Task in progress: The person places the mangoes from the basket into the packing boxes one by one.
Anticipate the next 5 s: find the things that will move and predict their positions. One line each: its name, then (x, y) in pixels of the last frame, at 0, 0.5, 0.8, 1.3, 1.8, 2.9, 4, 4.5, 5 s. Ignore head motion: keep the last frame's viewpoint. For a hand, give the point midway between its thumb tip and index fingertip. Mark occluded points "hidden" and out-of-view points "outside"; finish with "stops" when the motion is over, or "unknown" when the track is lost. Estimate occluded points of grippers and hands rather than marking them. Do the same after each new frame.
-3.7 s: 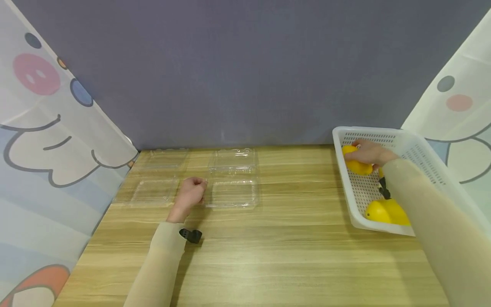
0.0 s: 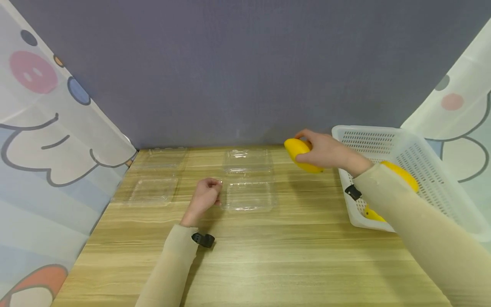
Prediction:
clear plastic clamshell box: (249, 179) (252, 179) (252, 180) (253, 180) (254, 180) (256, 180) (259, 180) (261, 180) (263, 180)
small orange-yellow mango: (303, 156) (296, 162) (293, 166) (288, 169) (283, 174) (271, 182) (264, 191) (260, 195) (258, 197)
left hand: (219, 186) (222, 187) (223, 187) (225, 188) (225, 188) (229, 190) (232, 191) (235, 191) (237, 192)
right hand: (297, 148) (290, 154) (288, 158) (282, 162) (275, 166) (263, 177) (256, 187) (253, 192) (250, 194)

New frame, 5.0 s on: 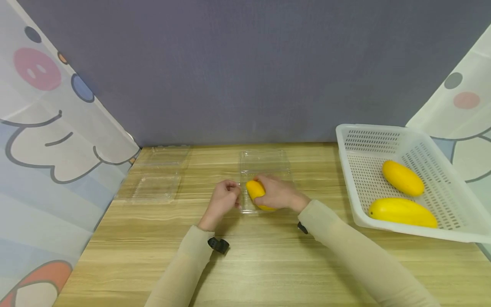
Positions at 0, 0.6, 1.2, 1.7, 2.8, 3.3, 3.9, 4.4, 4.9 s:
right hand: (253, 193) (250, 191) (247, 191) (248, 190) (248, 183) (251, 175) (259, 163) unknown

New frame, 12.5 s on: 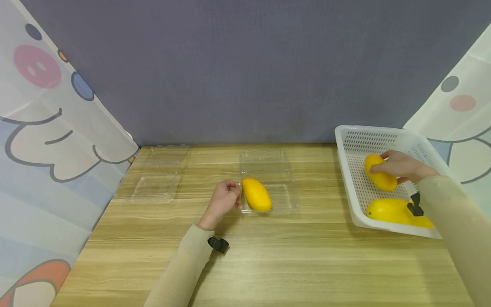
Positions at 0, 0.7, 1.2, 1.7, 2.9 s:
small orange-yellow mango: (381, 172) (374, 167) (368, 162) (365, 159) (344, 152)
right hand: (383, 166) (373, 159) (367, 153) (364, 148) (342, 142)

